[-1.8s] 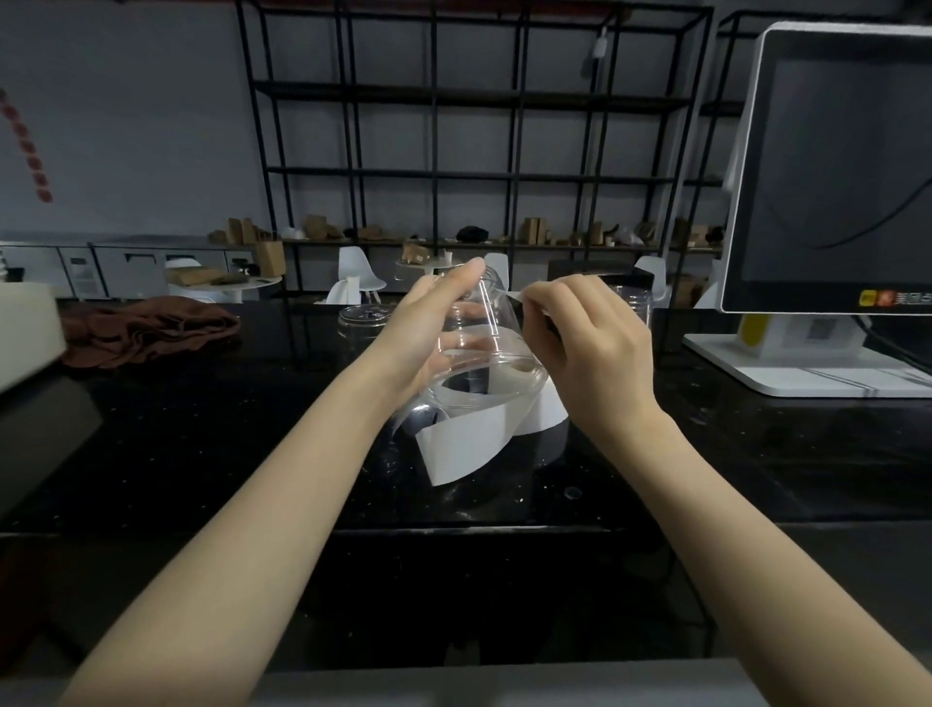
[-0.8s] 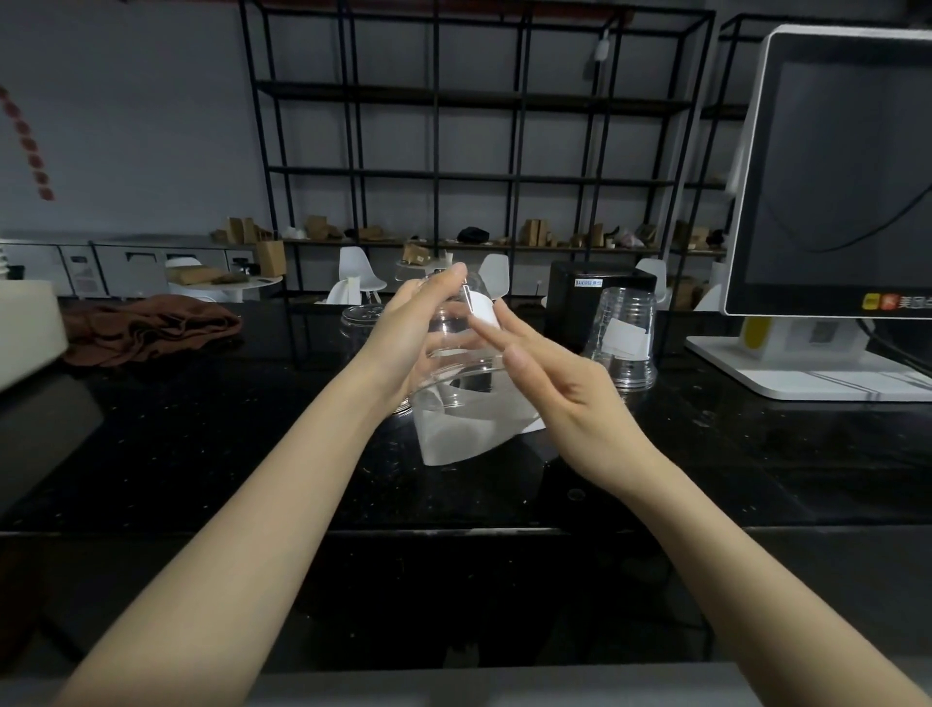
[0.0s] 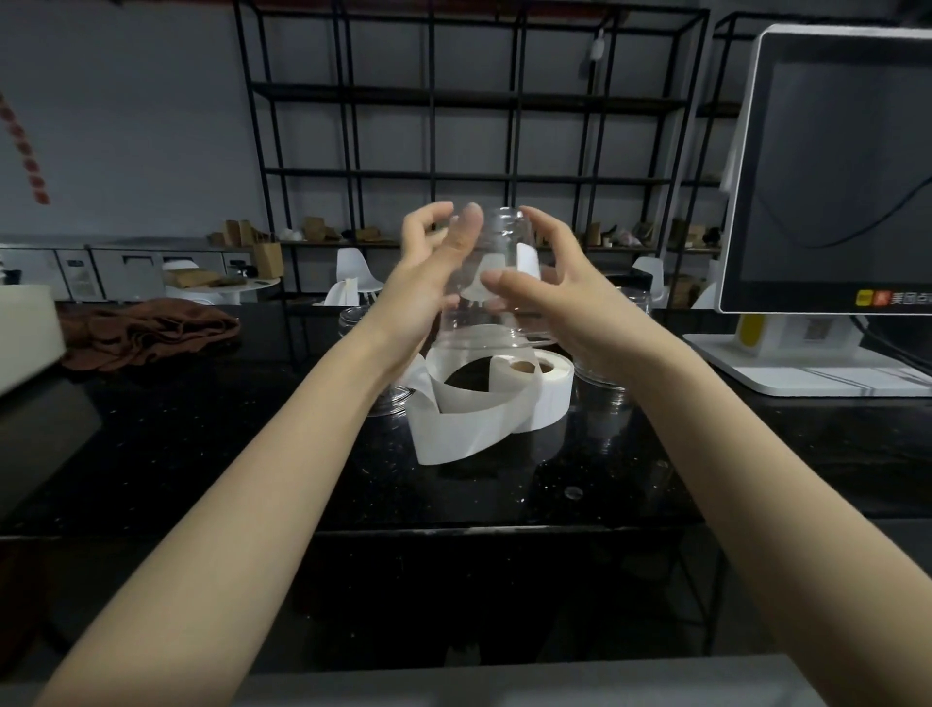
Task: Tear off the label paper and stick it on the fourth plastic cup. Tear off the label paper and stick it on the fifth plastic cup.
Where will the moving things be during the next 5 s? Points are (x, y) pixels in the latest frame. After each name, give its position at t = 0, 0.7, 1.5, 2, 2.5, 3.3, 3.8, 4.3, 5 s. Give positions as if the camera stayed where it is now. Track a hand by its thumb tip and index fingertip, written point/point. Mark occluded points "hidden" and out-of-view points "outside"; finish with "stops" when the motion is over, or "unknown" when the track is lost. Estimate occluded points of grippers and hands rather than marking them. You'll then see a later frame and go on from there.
clear plastic cup: (489, 286) (622, 278) (625, 331) stops
roll of white labels with trailing backing strip: (532, 388) (533, 393) (538, 395) (537, 403) (537, 403) (535, 401) (537, 403) (536, 405) (516, 407)
small white label: (527, 262) (640, 268) (640, 304) (639, 330) stops
small white label: hidden hidden hidden hidden hidden hidden (537, 383) (543, 364) (572, 336)
left hand: (465, 215)/(461, 214) (518, 385)/(511, 402) (492, 407)/(533, 383) (537, 373)/(543, 400) (514, 395)/(527, 380) (523, 393)/(540, 394) (531, 385)/(541, 390) (515, 390)/(519, 391) (413, 315)/(364, 282)
right hand: (482, 275)/(521, 201) (604, 274)/(659, 216) (576, 306)/(585, 273) (498, 412)/(490, 360) (525, 387)/(522, 347) (545, 374)/(554, 386) (532, 375)/(524, 376) (566, 361)/(554, 380) (593, 332)/(582, 337)

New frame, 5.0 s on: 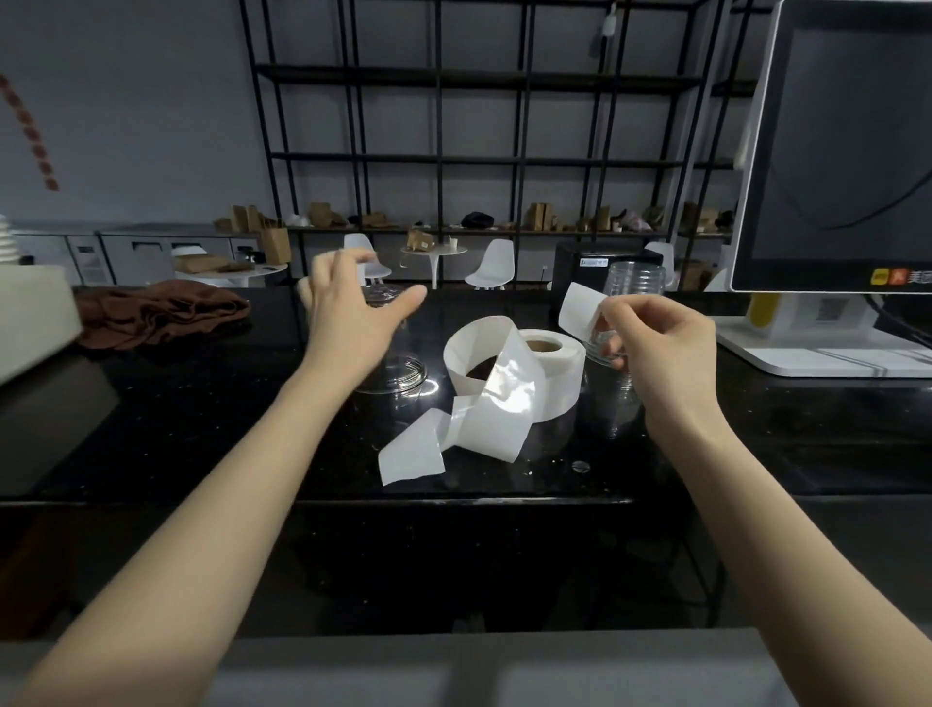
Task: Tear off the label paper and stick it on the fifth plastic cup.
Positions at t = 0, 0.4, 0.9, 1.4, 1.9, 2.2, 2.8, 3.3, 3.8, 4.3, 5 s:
clear plastic cup: (389, 341) (379, 334) (431, 300) (428, 306) (426, 304) (426, 301) (443, 261) (556, 196) (635, 271) (628, 307) (633, 303)
roll of white labels with trailing backing strip: (543, 373) (543, 373) (543, 373) (543, 373) (543, 373) (543, 373) (543, 373) (543, 373) (536, 363) (539, 367) (533, 354)
small white label: (581, 311) (548, 301) (497, 267) (455, 278) (441, 281) (438, 284) (458, 239) (580, 188) (649, 256) (648, 275) (647, 304)
left hand: (422, 292)/(373, 259) (416, 306)/(374, 290) (419, 248)/(416, 246) (424, 253)/(425, 259) (421, 249)/(427, 254) (414, 246)/(418, 244) (388, 191)/(412, 188) (456, 258)/(457, 258) (531, 348)/(519, 317) (523, 357)/(533, 349) (482, 299)/(496, 323)
right hand: (603, 307)/(591, 312) (574, 295)/(559, 302) (518, 251)/(509, 261) (476, 275)/(474, 289) (445, 316)/(430, 288) (427, 334)/(423, 255) (425, 270)/(455, 176) (525, 222)/(590, 116) (610, 277)/(670, 203) (616, 319)/(659, 222) (518, 397)/(539, 383)

